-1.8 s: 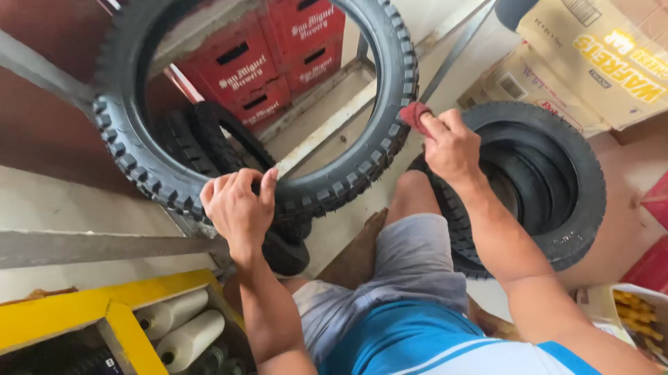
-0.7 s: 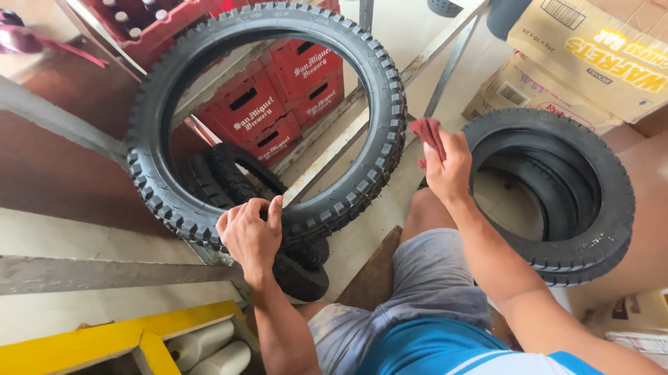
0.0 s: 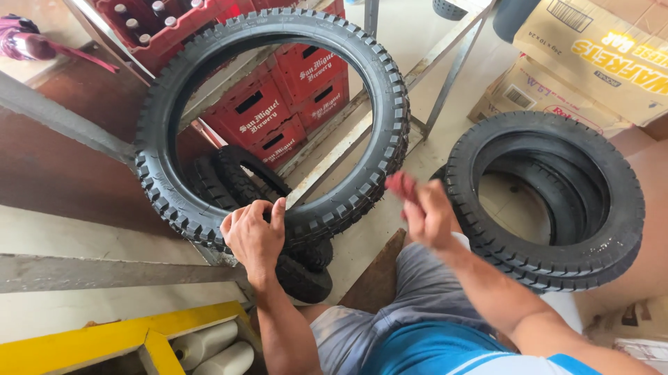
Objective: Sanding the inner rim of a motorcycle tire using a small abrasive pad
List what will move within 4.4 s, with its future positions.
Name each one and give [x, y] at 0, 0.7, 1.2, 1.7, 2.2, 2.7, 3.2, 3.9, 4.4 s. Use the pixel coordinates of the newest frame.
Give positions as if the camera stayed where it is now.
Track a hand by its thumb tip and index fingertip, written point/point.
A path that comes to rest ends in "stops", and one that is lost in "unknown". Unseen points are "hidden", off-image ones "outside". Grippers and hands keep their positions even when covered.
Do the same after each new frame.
red abrasive pad: [401, 185] [386, 217] [398, 176] [409, 152] [369, 241] [384, 197] [372, 187] [381, 182] [403, 196]
right hand: [404, 200]/[403, 196] [387, 231]/[387, 219] [397, 189]/[402, 179] [403, 164]/[409, 156] [373, 253]/[369, 242] [384, 209]/[390, 199] [377, 195]/[378, 185] [385, 195]/[386, 186] [407, 205]/[409, 196]

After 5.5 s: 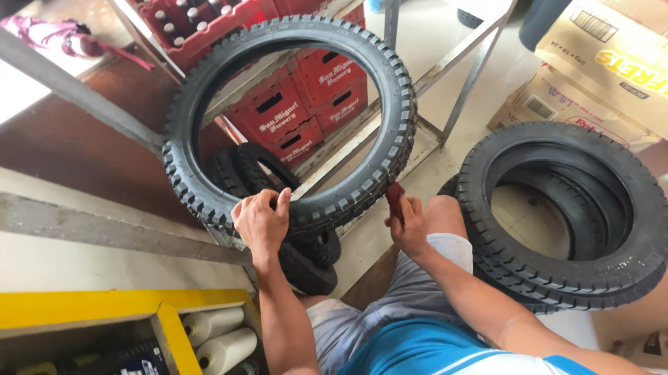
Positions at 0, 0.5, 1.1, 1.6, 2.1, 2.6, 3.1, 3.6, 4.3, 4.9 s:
red abrasive pad: [395, 198] [417, 139] [322, 233] [447, 124] [337, 239] [427, 116] [423, 137] [418, 139] [425, 141] [422, 150]
right hand: [393, 211]/[397, 196] [413, 149]/[421, 131] [331, 254]/[327, 234] [449, 134]/[455, 116] [349, 256]/[341, 242] [437, 125]/[435, 111] [435, 145]/[427, 136] [433, 147]/[423, 147] [436, 152]/[429, 142] [436, 159]/[426, 155]

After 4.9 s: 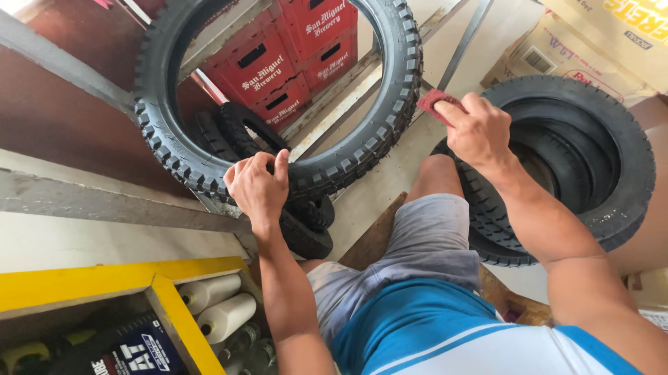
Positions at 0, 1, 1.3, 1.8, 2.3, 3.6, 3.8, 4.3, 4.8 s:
red abrasive pad: [435, 102] [408, 103] [350, 172] [451, 54] [366, 180] [372, 165] [403, 125] [408, 115] [390, 152]
right hand: [451, 113]/[439, 108] [404, 122]/[408, 101] [348, 193]/[345, 177] [454, 68]/[458, 54] [367, 202]/[366, 193] [380, 180]/[376, 166] [415, 131]/[408, 116] [405, 136]/[405, 119] [391, 161]/[379, 147]

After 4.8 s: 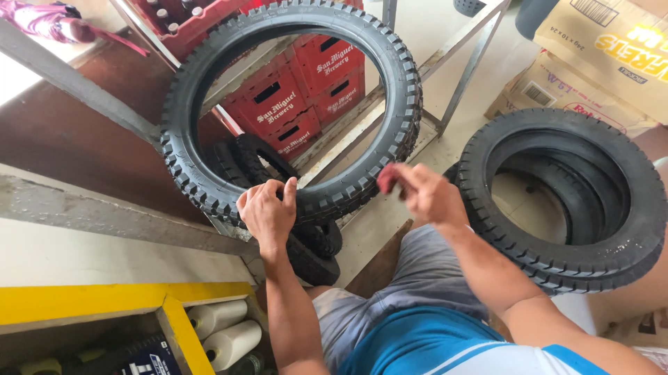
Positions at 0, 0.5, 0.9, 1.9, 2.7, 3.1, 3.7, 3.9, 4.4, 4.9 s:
red abrasive pad: [389, 178] [411, 128] [358, 211] [371, 219] [414, 102] [395, 203] [404, 189] [416, 163] [404, 174] [391, 167]
right hand: [390, 186]/[380, 174] [408, 145]/[412, 129] [370, 222]/[363, 213] [381, 237]/[374, 229] [412, 115]/[415, 101] [400, 217]/[399, 211] [400, 205]/[402, 195] [415, 179]/[417, 171] [399, 192]/[402, 179] [388, 191]/[391, 175]

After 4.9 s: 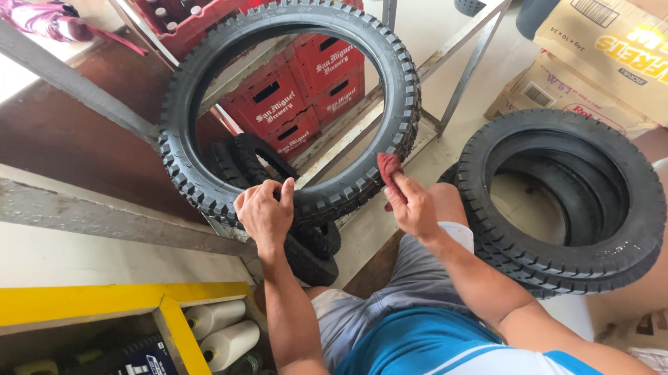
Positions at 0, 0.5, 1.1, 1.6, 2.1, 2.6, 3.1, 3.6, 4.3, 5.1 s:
red abrasive pad: [388, 168] [363, 193] [410, 110] [398, 184] [397, 149] [404, 135] [351, 193] [424, 121] [429, 111] [435, 110]
right hand: [385, 191]/[388, 176] [371, 205]/[365, 192] [412, 121]/[412, 108] [397, 201]/[398, 188] [390, 174]/[392, 163] [399, 146]/[407, 133] [340, 214]/[342, 198] [434, 134]/[431, 126] [445, 117]/[435, 111] [444, 120]/[441, 112]

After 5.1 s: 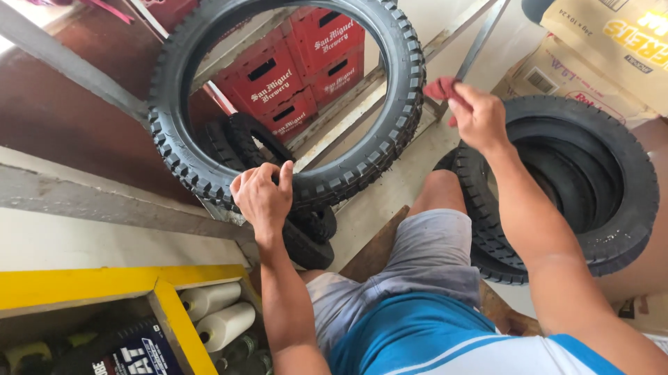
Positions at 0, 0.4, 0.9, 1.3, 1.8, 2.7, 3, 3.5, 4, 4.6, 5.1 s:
red abrasive pad: [441, 91] [419, 81] [448, 93] [431, 103] [434, 76] [432, 28] [405, 18] [409, 83] [353, 180] [431, 46] [391, 144]
right hand: [450, 102]/[448, 93] [431, 96]/[425, 82] [453, 106]/[454, 95] [428, 117]/[430, 105] [432, 88]/[431, 78] [440, 35]/[433, 25] [410, 29]/[412, 26] [408, 100]/[404, 91] [357, 199]/[351, 186] [440, 48]/[436, 46] [386, 171]/[382, 159]

